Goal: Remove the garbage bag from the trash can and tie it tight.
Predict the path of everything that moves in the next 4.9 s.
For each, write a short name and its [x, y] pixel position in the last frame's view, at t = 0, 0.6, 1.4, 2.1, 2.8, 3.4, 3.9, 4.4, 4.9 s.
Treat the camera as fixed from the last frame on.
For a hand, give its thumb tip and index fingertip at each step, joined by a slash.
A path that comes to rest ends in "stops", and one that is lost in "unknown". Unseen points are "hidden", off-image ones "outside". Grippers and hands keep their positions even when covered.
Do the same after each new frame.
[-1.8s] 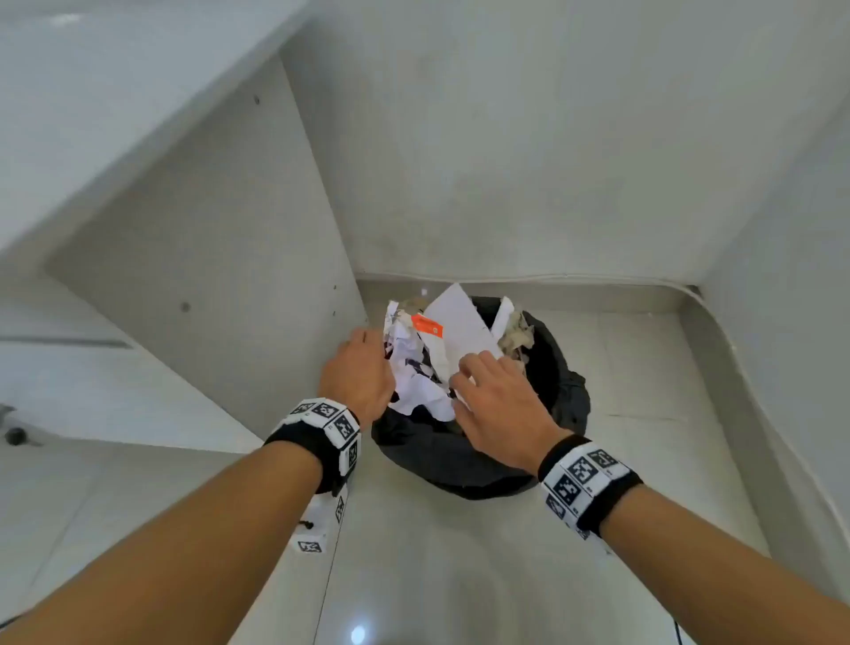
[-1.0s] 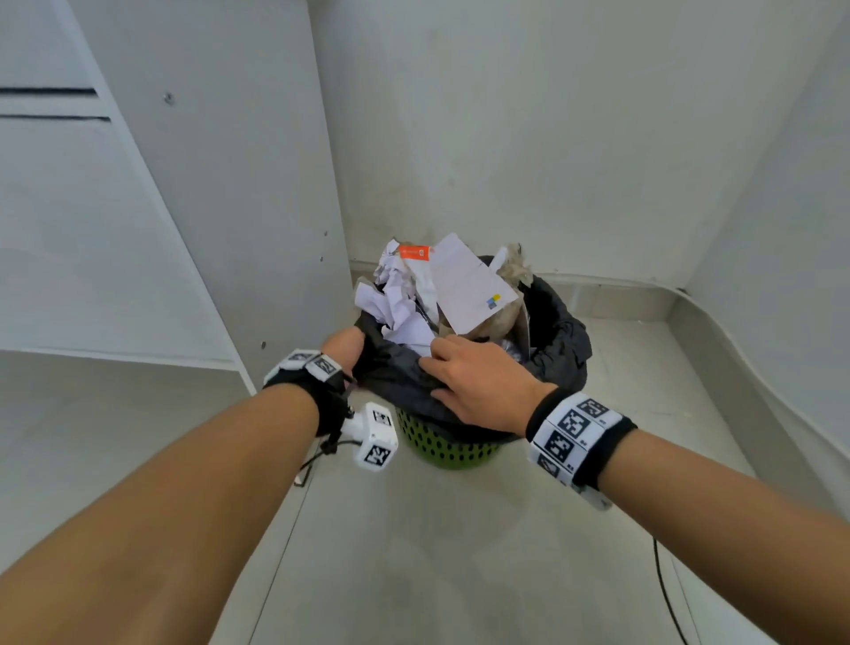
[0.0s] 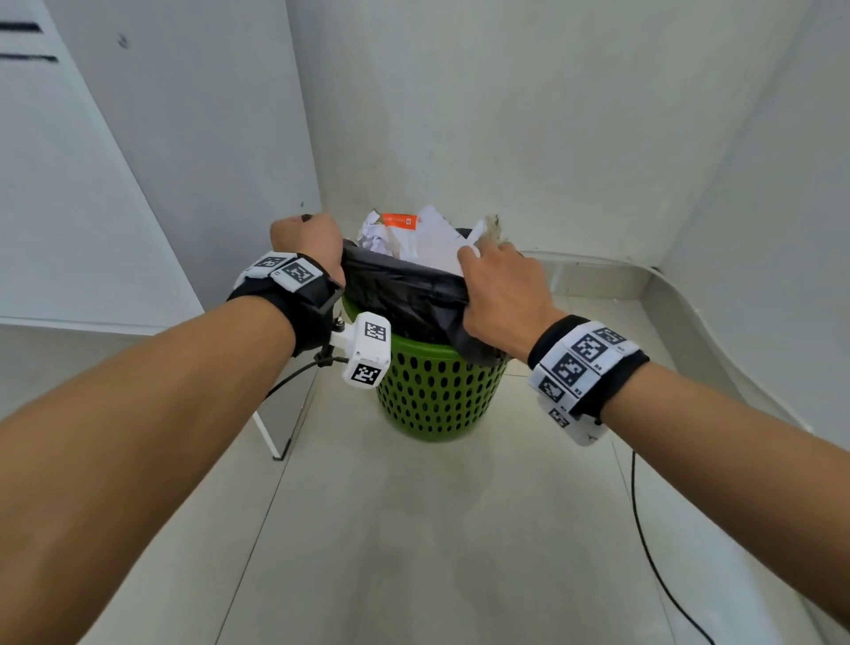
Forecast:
black garbage bag with red drawstring: [425, 295] [444, 282] [438, 275] [450, 233] [440, 242] [456, 243] [446, 207] [449, 213] [452, 230]
left hand: [322, 237]/[323, 229] [322, 241]/[316, 243] [332, 181]/[333, 177] [316, 26]/[323, 72] [320, 94]/[318, 128] [467, 119]/[481, 107] [369, 29]/[377, 38] [379, 189]/[389, 136] [430, 122]/[443, 119]
right hand: [479, 302]/[473, 274] [558, 231]/[553, 242] [542, 232]/[533, 208] [561, 103]/[570, 122] [488, 277]/[488, 267] [475, 171]/[482, 173] [554, 128]/[555, 74] [553, 122]/[534, 125] [538, 236]/[538, 212]

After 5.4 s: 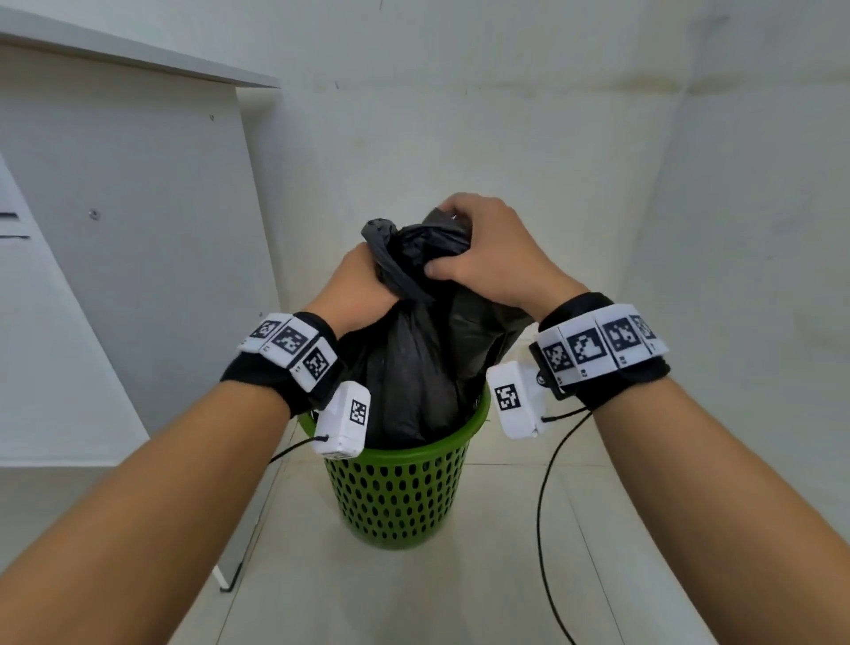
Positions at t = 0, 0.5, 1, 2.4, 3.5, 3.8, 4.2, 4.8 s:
black garbage bag with red drawstring: [412, 346] [420, 320] [410, 338] [415, 354] [417, 400] [420, 390] [419, 368] [423, 399]
left hand: [420, 277]/[417, 268] [428, 234]/[427, 219] [435, 238]/[430, 237] [428, 327]/[427, 324] [446, 389]/[443, 362] [420, 361]/[428, 357] [403, 346]/[413, 343] [442, 379]/[437, 358]
right hand: [428, 268]/[434, 237] [496, 225]/[499, 199] [446, 264]/[452, 232] [417, 309]/[419, 294] [480, 342]/[476, 335] [476, 348]/[474, 329] [421, 406]/[417, 401] [457, 371]/[405, 315]

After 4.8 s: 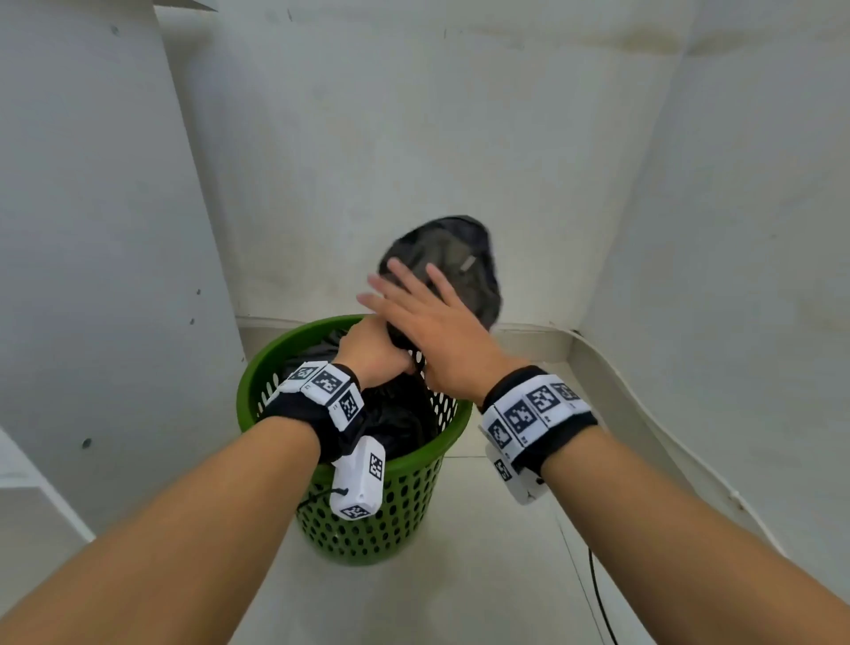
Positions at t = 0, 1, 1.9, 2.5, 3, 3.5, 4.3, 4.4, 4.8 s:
black garbage bag with red drawstring: [392, 392] [385, 392] [374, 400] [378, 397] [387, 389] stops
left hand: [414, 369]/[408, 344] [404, 333]/[393, 337] [369, 320]/[367, 317] [357, 324]/[385, 322] [372, 325]/[384, 313] [395, 318]/[404, 340] [421, 307]/[413, 332] [402, 320]/[397, 326] [375, 305]/[399, 321]
right hand: [432, 360]/[370, 294] [470, 366]/[479, 318] [397, 388]/[400, 385] [410, 391]/[394, 376] [403, 353]/[406, 344] [425, 327]/[426, 322] [411, 353]/[424, 363] [432, 356]/[428, 360] [400, 359]/[425, 356]

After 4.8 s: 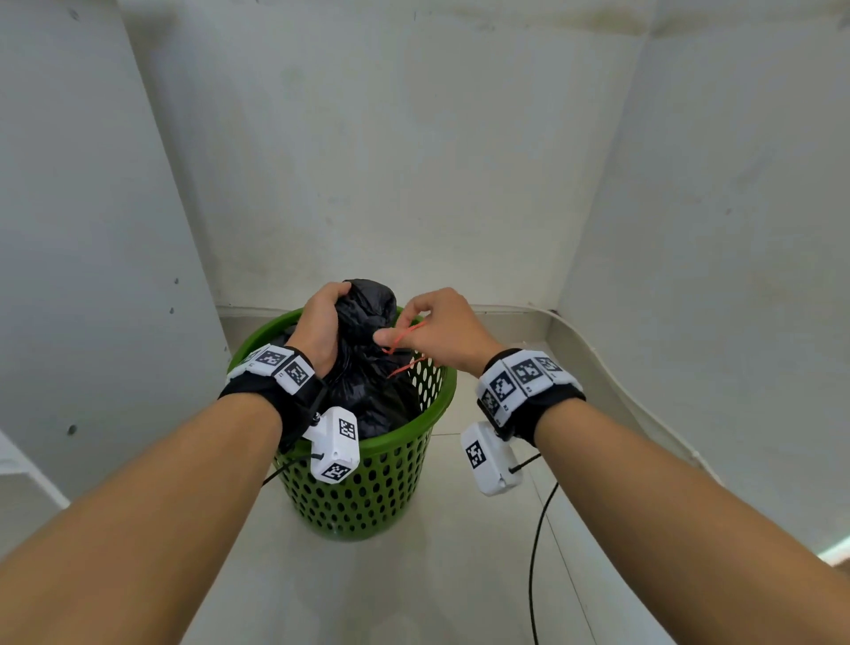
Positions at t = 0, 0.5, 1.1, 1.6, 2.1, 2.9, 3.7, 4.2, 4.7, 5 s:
black garbage bag with red drawstring: [363, 368] [361, 369] [362, 372] [363, 370] [365, 368] [355, 373] [356, 341] [360, 337] [374, 357] [378, 355]
left hand: [352, 288]/[376, 303] [347, 325]/[371, 312] [351, 300]/[374, 307] [356, 304]/[370, 303] [341, 331]/[373, 289] [343, 310]/[351, 309] [333, 258]/[348, 258] [336, 231]/[356, 232] [400, 345]/[407, 275] [370, 292]/[364, 299]
right hand: [377, 338]/[401, 335] [391, 382]/[395, 383] [431, 359]/[417, 364] [418, 341]/[382, 325] [402, 306]/[408, 304] [409, 321]/[399, 317] [436, 258]/[436, 247] [432, 269]/[448, 279] [418, 270]/[420, 267] [459, 271]/[466, 275]

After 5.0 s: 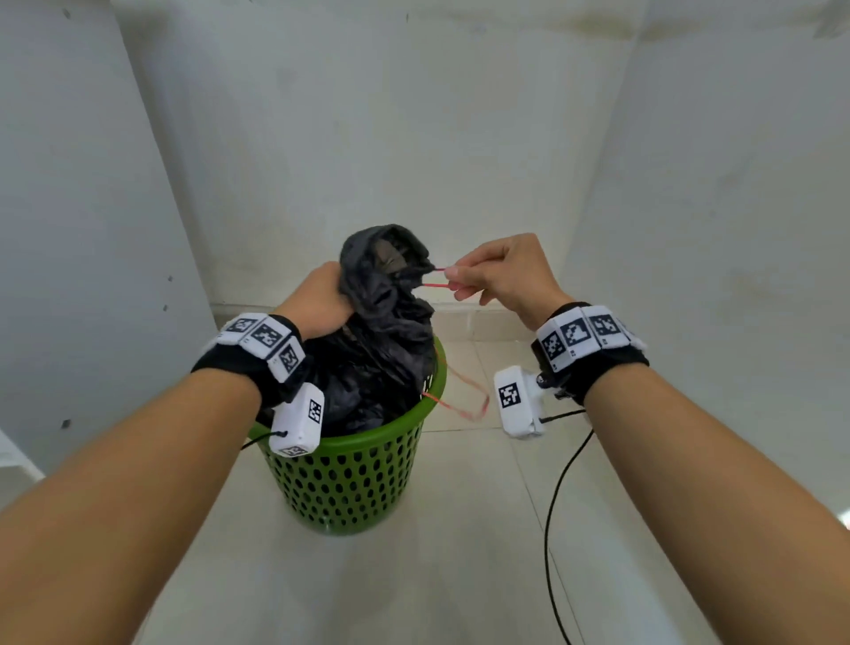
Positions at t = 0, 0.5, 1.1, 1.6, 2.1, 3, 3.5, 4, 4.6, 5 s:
black garbage bag with red drawstring: [369, 352] [353, 360] [353, 356] [349, 362] [388, 374] [359, 368] [348, 365] [357, 364] [357, 364] [352, 369]
left hand: [363, 290]/[357, 298] [341, 291]/[352, 291] [342, 299]/[346, 299] [307, 330]/[303, 321] [418, 388]/[440, 269] [346, 299]/[349, 304] [325, 300]/[329, 306] [350, 301]/[350, 306] [332, 291]/[339, 297] [362, 287]/[348, 294]
right hand: [449, 271]/[456, 274] [417, 346]/[430, 336] [435, 320]/[438, 334] [563, 247]/[566, 256] [526, 222]/[529, 235] [415, 361]/[413, 323] [470, 290]/[497, 294] [417, 322]/[429, 297] [398, 337]/[403, 359] [466, 245]/[512, 270]

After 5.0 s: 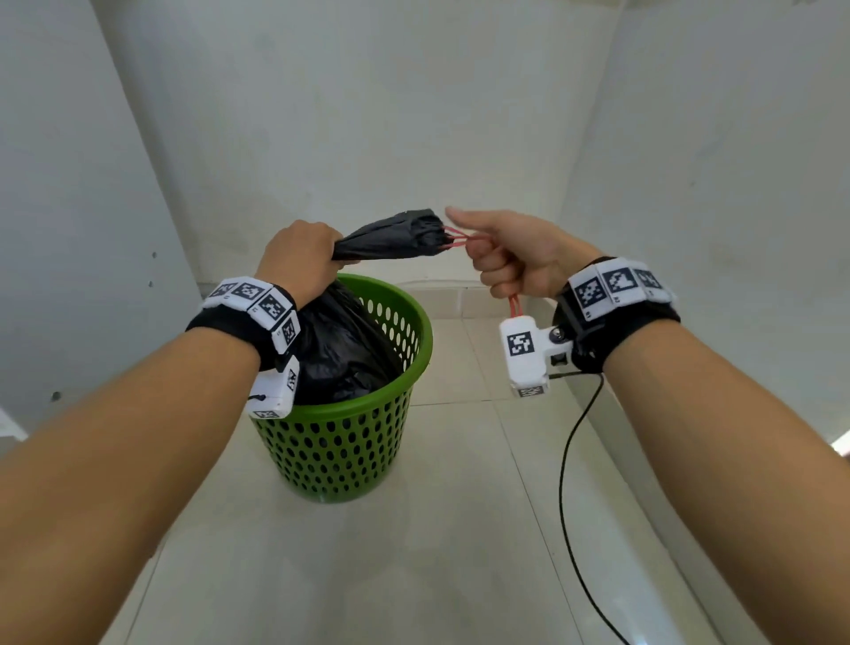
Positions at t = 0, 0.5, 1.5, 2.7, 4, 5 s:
black garbage bag with red drawstring: [339, 339] [355, 342] [329, 342] [337, 343] [340, 353] [349, 358]
left hand: [347, 260]/[333, 267] [379, 279]/[369, 280] [315, 285]/[335, 279] [323, 270]/[335, 284] [339, 269]/[368, 287] [361, 286]/[338, 298]
right hand: [447, 214]/[492, 239] [395, 277]/[388, 235] [353, 320]/[362, 318] [341, 298]/[344, 301] [350, 292]/[364, 296] [364, 292]/[371, 299]

